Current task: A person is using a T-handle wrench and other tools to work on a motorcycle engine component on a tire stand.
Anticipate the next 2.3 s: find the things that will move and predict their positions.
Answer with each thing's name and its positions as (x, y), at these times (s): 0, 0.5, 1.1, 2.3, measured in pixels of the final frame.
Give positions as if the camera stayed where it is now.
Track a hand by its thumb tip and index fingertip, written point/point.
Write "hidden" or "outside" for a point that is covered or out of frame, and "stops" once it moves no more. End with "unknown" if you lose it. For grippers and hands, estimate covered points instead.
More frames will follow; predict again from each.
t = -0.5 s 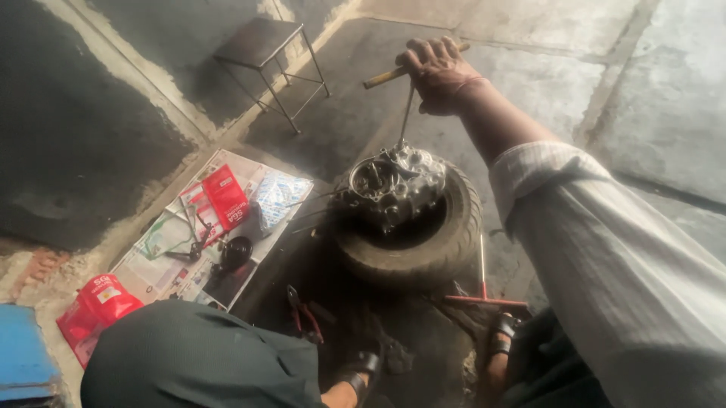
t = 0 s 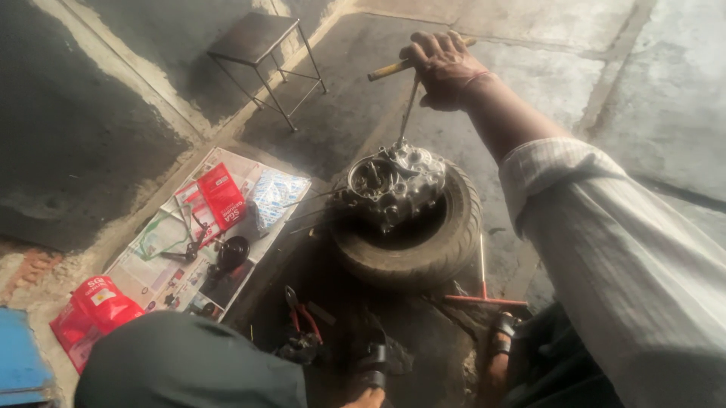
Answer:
T-handle wrench with yellowish grip: (416, 78) (409, 81) (404, 90) (394, 82)
right hand: (421, 99)/(400, 51) (393, 98)/(391, 55) (390, 79)/(396, 77) (383, 61)/(397, 71)

